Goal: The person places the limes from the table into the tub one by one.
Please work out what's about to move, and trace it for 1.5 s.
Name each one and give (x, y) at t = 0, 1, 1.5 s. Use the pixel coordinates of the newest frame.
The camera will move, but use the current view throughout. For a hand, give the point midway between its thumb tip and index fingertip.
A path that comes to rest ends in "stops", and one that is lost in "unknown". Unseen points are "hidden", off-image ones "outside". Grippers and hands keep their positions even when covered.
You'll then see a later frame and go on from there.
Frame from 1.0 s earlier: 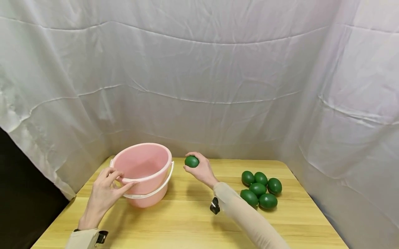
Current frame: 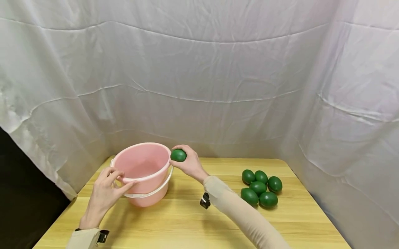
green lime: (178, 155) (164, 154) (160, 154)
right hand: (172, 155) (160, 155) (157, 154)

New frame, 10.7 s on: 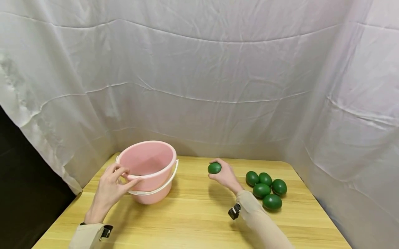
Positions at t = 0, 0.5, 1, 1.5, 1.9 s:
green lime: (214, 168) (207, 163) (199, 160) (190, 157) (185, 154)
right hand: (210, 169) (201, 164) (194, 161) (185, 158) (179, 155)

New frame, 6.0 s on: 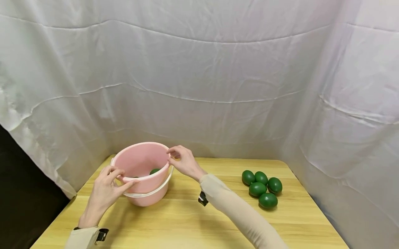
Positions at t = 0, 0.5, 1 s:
right hand: (170, 155) (181, 159) (195, 157)

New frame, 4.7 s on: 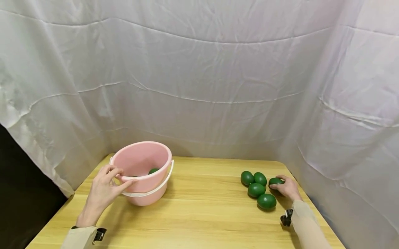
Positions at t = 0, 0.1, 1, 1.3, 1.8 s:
green lime: (276, 183) (277, 183) (280, 176) (275, 173) (268, 167)
right hand: (275, 181) (276, 181) (275, 173) (271, 171) (262, 165)

